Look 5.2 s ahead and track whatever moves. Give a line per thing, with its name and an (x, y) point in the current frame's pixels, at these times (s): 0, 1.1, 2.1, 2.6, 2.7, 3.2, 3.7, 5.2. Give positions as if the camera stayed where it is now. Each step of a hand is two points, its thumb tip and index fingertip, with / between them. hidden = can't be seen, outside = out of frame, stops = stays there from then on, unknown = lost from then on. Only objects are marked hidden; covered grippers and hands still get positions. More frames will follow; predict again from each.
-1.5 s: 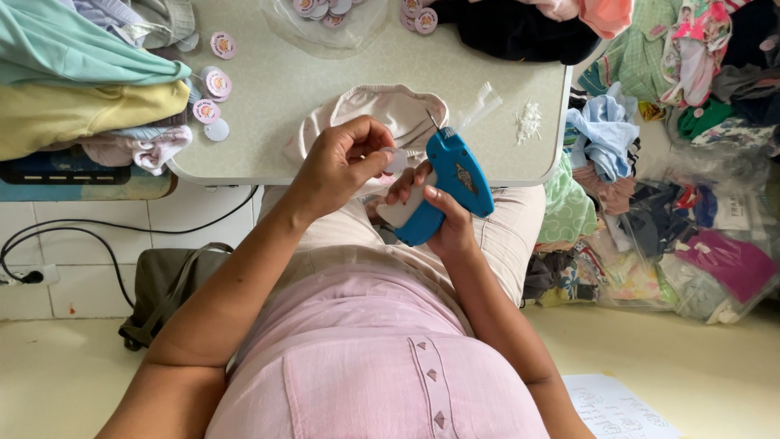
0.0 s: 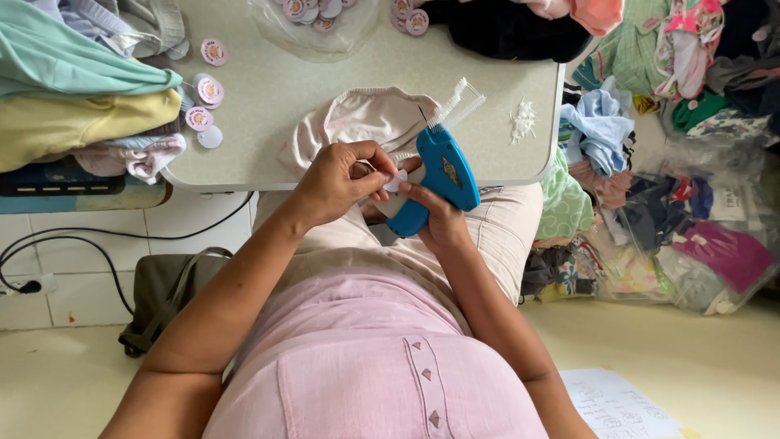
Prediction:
blue tagging gun: (441, 177) (435, 181) (431, 193) (444, 183) (451, 184) (476, 196) (499, 206) (508, 221)
round white paper tag: (395, 180) (405, 182) (387, 177) (402, 183) (410, 185) (436, 196) (459, 201) (514, 133)
left hand: (386, 178)/(395, 174) (395, 186)/(399, 182) (392, 171)/(389, 176) (399, 178)/(405, 174) (407, 179)/(414, 178) (441, 202)/(450, 192) (470, 203)/(469, 204) (391, 113)/(361, 60)
right hand: (396, 181)/(402, 160) (385, 193)/(396, 174) (401, 186)/(402, 185) (415, 188)/(421, 180) (420, 192)/(426, 185) (440, 202)/(442, 199) (456, 208)/(456, 203) (476, 216)/(480, 212)

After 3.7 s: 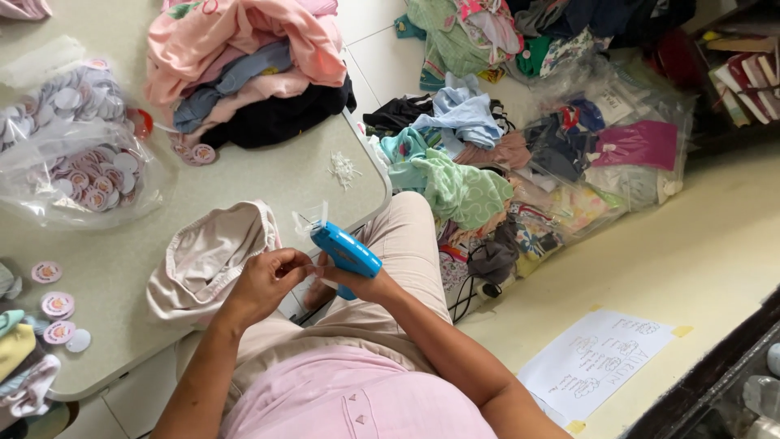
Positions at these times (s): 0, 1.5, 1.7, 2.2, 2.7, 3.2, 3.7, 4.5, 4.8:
blue tagging gun: (346, 252) (369, 257) (353, 260) (305, 257) (257, 255) (264, 264) (255, 319) (272, 309) (269, 304)
cream baby garment with pink print: (210, 259) (210, 259) (210, 259) (210, 259) (210, 259) (210, 259) (210, 259) (210, 259) (233, 260)
round white paper tag: (313, 267) (335, 184) stops
round pink printed tag: hidden hidden hidden hidden hidden (88, 188) (179, 281) (227, 279) (227, 274)
left hand: (311, 267)/(314, 267) (189, 244)/(141, 221) (37, 251)/(61, 246) (96, 245)/(98, 238) (146, 172)/(124, 160) (83, 194)/(81, 193) (174, 292)/(164, 287) (171, 250)/(160, 235) (201, 237)/(197, 235)
right hand: (305, 277)/(309, 271) (341, 268)/(344, 263) (326, 275)/(331, 271) (274, 279)/(277, 272) (229, 280)/(231, 276) (234, 290)/(238, 287) (227, 329)/(225, 321) (246, 331)/(248, 325) (248, 322)/(247, 314)

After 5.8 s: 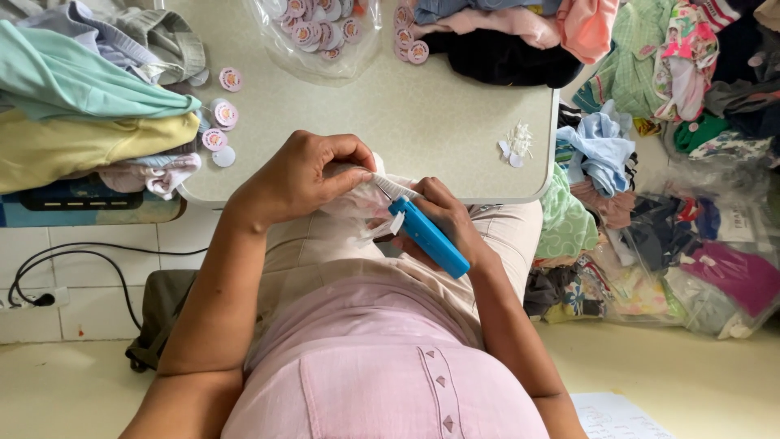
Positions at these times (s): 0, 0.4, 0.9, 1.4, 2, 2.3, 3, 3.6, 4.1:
blue tagging gun: (429, 237) (421, 233) (418, 235) (410, 229) (401, 249) (411, 196) (424, 174) (416, 176) (416, 184)
cream baby garment with pink print: (360, 207) (364, 206) (360, 191) (365, 188) (367, 203) (356, 195) (376, 195) (362, 188) (361, 191)
left hand: (366, 176)/(375, 175) (363, 178)/(367, 176) (385, 202)/(390, 203) (383, 192)/(391, 183) (377, 208)/(388, 204) (369, 161)/(375, 161) (380, 141)/(381, 143) (375, 134)/(382, 141) (378, 149)/(378, 149)
right hand: (391, 241)/(405, 224) (393, 233)/(402, 215) (390, 229)/(398, 221) (385, 220)/(406, 210) (370, 247)/(393, 217) (381, 208)/(379, 200) (416, 191)/(415, 180) (393, 203)/(401, 185) (400, 195)/(403, 181)

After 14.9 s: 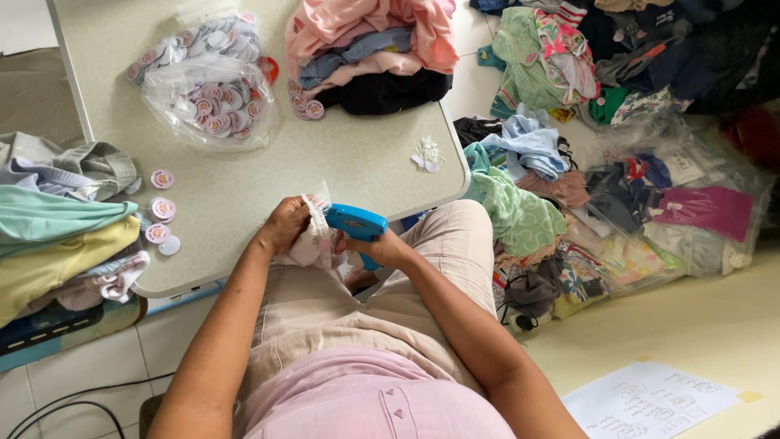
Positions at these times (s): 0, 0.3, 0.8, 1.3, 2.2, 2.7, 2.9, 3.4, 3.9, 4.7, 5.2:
blue tagging gun: (357, 226) (358, 224) (358, 225) (355, 226) (351, 221) (341, 257) (363, 244) (379, 220) (365, 214) (347, 225) (346, 226)
cream baby garment with pink print: (311, 243) (312, 243) (311, 243) (307, 243) (285, 239) (288, 222) (257, 226) (297, 216) (271, 233) stops
round pink printed tag: (317, 204) (318, 203) (318, 203) hidden hidden (270, 221) (281, 217) (307, 208) (329, 200) (318, 202) (318, 200)
left hand: (320, 206)/(322, 213) (320, 205)/(322, 213) (321, 204)/(324, 211) (314, 206)/(318, 212) (304, 201)/(308, 205) (276, 255)/(281, 227) (276, 223)/(268, 227) (298, 252)/(277, 204) (335, 208)/(329, 193) (325, 208)/(319, 199) (319, 204)/(318, 198)
right hand: (334, 249)/(332, 239) (334, 249)/(331, 236) (335, 251)/(332, 236) (336, 251)/(332, 234) (348, 246)/(343, 244) (332, 281)/(327, 261) (349, 265)/(342, 240) (354, 233)/(353, 237) (342, 230)/(349, 212) (325, 237)/(324, 232) (327, 243)/(326, 237)

